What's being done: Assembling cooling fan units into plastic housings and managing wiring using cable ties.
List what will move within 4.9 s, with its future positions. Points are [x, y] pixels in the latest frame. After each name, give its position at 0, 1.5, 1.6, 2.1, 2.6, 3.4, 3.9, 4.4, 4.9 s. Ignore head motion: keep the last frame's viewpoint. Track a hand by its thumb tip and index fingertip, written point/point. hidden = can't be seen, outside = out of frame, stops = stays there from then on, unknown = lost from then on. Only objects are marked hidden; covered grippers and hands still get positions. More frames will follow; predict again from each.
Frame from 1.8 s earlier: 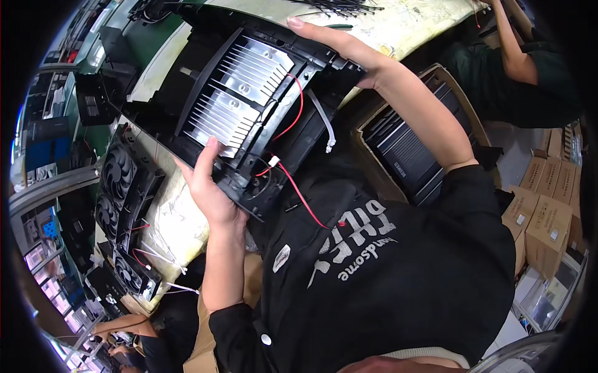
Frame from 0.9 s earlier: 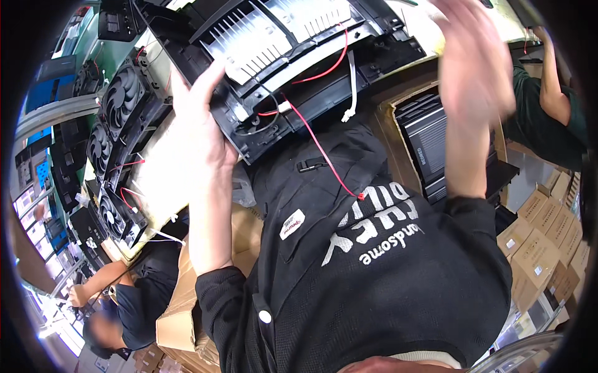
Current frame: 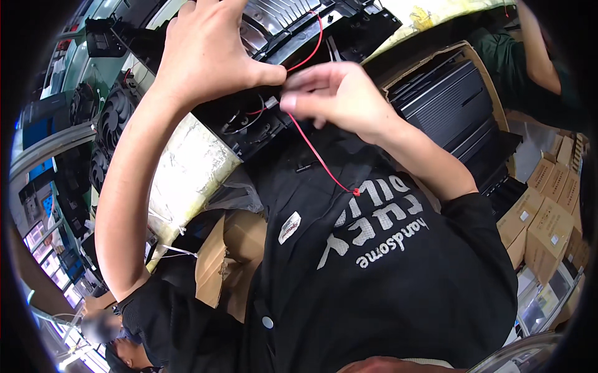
cooling unit with silver heatsink: [276, 23] [260, 24] [254, 28] [249, 8] [182, 8] [113, 180] [147, 278] [79, 178] [84, 172]
black plastic housing: [327, 47] [327, 47] [327, 47] [199, 42] [249, 12] stops
left hand: [273, 106]/outside [265, 36]/outside [207, 33]/[106, 49] [175, 52]/[148, 48] [72, 149]/[125, 56] [121, 238]/[114, 176] [167, 311]/[164, 283] [76, 199]/[82, 188] [79, 197]/[91, 188]
right hand: [286, 101]/[285, 89] [323, 28]/[306, 27] [309, 23]/[295, 25] outside/[279, 10] outside [140, 132]/[134, 106] [100, 113]/[97, 97] unknown

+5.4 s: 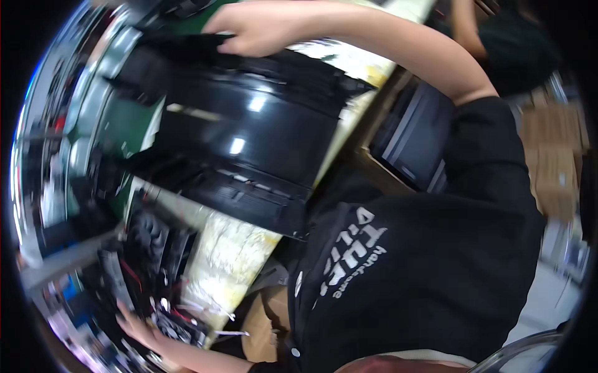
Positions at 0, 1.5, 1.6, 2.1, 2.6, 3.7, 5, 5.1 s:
black plastic housing: [243, 135] [414, 134] stops
black plastic housing: [140, 65] [140, 65] [140, 65] [160, 55] [157, 45] [246, 105] [490, 184] [484, 175]
black cooling fan unit: [163, 23] [163, 23] [163, 23] outside outside hidden [233, 162] [233, 162]
left hand: [119, 302]/[115, 307] [149, 162]/[115, 143] [105, 100]/[106, 111] [122, 62]/[134, 64] [118, 66]/[124, 59] [140, 258]/[129, 207] [210, 260]/[190, 232] [203, 249]/[185, 232]
right hand: [218, 50]/[205, 46] [395, 15]/[402, 22] outside outside outside [339, 44]/[275, 26] [532, 162]/[528, 162] [510, 147]/[516, 157]

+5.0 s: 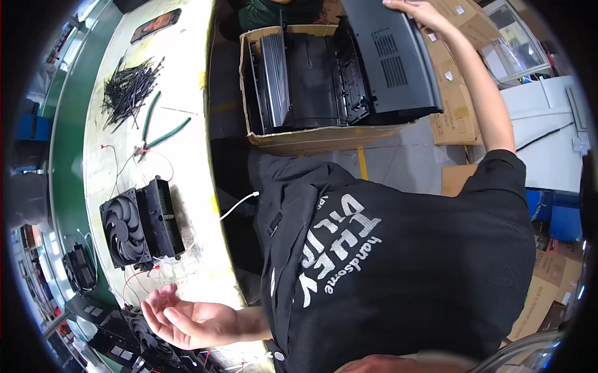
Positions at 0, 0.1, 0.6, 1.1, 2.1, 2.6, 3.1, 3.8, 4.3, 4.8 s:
black plastic housing: [388, 61] [380, 61] [353, 59] [321, 72] [255, 99] stops
black cooling fan unit: [140, 226] [140, 226] [140, 226] [140, 226] [143, 219] [116, 211] [136, 209] [142, 298] outside outside
left hand: [165, 312]/[139, 298] [165, 308]/[147, 303] [162, 302]/[145, 308] [164, 284]/[146, 307] [152, 241]/[140, 266] [192, 228]/[120, 263] [207, 303]/[185, 302] [208, 325]/[201, 368] outside outside
right hand: [396, 5]/[399, 12] [373, 16]/[392, 21] outside [255, 38]/[253, 15] [128, 232]/[126, 230] [99, 225]/[60, 242] [112, 196]/[61, 189] [113, 301]/[123, 299] outside outside

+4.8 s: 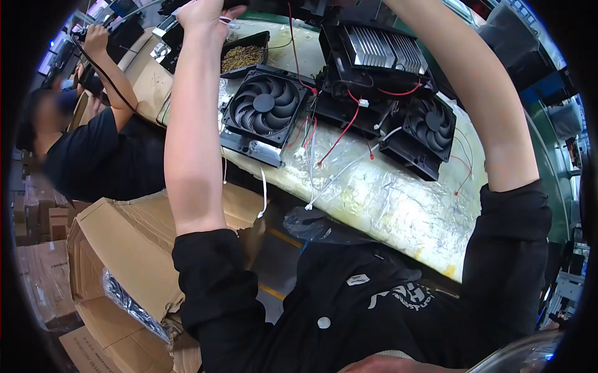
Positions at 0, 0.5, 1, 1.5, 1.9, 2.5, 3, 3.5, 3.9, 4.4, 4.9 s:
black cooling fan unit: [238, 5] [314, 9] [291, 7] [361, 13] [361, 13] hidden hidden hidden hidden hidden hidden
black cooling fan unit: [508, 115] [508, 115] [508, 115] [513, 122] [551, 164] [517, 252] [471, 221] [470, 220] [480, 227] stops
black cable tie: [493, 275] [493, 275] [493, 275] [493, 275] [493, 275] [493, 275] [493, 275] [485, 261] [507, 279] [465, 234] [481, 232]
left hand: outside [283, 2]/[263, 8] [263, 14]/[256, 26] outside [489, 244]/[509, 188] [493, 236]/[486, 225] [458, 199]/[457, 190] [456, 193]/[455, 182] [455, 213]/[459, 207] [466, 218]/[465, 227] [465, 218]/[464, 219]
right hand: outside outside [533, 109]/[535, 114] [523, 117]/[511, 117] [565, 158]/[554, 152] [520, 259]/[511, 245] [466, 257]/[457, 247] [483, 270]/[482, 274] [504, 278]/[503, 272] [466, 259]/[471, 236] [492, 242]/[497, 234]

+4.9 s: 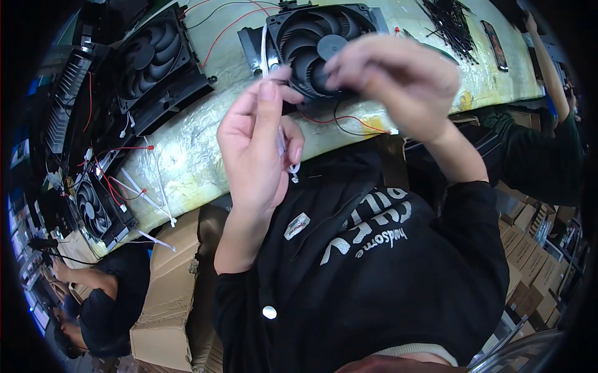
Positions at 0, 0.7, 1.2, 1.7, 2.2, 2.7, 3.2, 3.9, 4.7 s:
black cable tie: [322, 70] hidden hidden hidden hidden hidden hidden [265, 61] [266, 65]
left hand: [269, 85]/[289, 77] [259, 100]/[263, 81] [260, 101]/[264, 81] [275, 104]/[269, 88] [267, 103]/[263, 86] [282, 126]/[275, 94] [276, 127]/[281, 110] [271, 80]/[255, 69] [271, 79]/[256, 71]
right hand: [353, 65]/[341, 47] [254, 17]/[254, 10] [256, 19]/[248, 8] [263, 38]/[260, 43] [274, 45]/[278, 43] [282, 57]/[277, 60] [289, 58]/[289, 60] [272, 58]/[258, 47] [274, 62]/[259, 52]

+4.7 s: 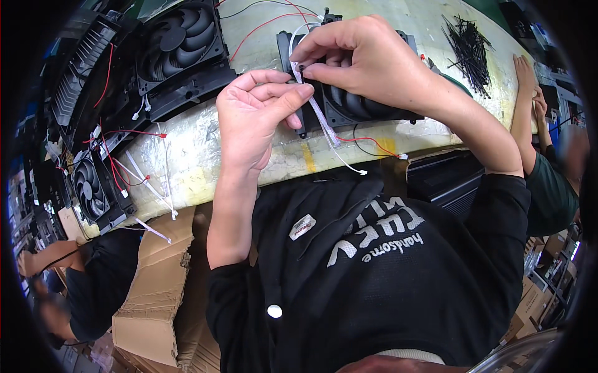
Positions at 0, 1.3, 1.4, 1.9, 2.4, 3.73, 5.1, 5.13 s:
green-handled cutters: [441, 75] [441, 75] [441, 75] [441, 75] [441, 75] [473, 89] [329, 99] [330, 100]
black cable tie: [302, 73] [313, 93] [312, 94] [317, 90] [309, 94] [290, 92] [280, 84] [281, 84]
left hand: [304, 88]/[288, 76] [315, 97]/[306, 81] [314, 102]/[309, 85] [315, 98]/[313, 84] [303, 104]/[307, 90] [290, 96]/[285, 88] [294, 90]/[295, 87] [293, 91]/[294, 89]
right hand: [311, 72]/[297, 59] [323, 86]/[305, 47] [321, 92]/[305, 51] [329, 89]/[323, 48] [326, 105]/[318, 87] [463, 98]/[470, 80] [381, 109]/[347, 79] [381, 110]/[347, 80]

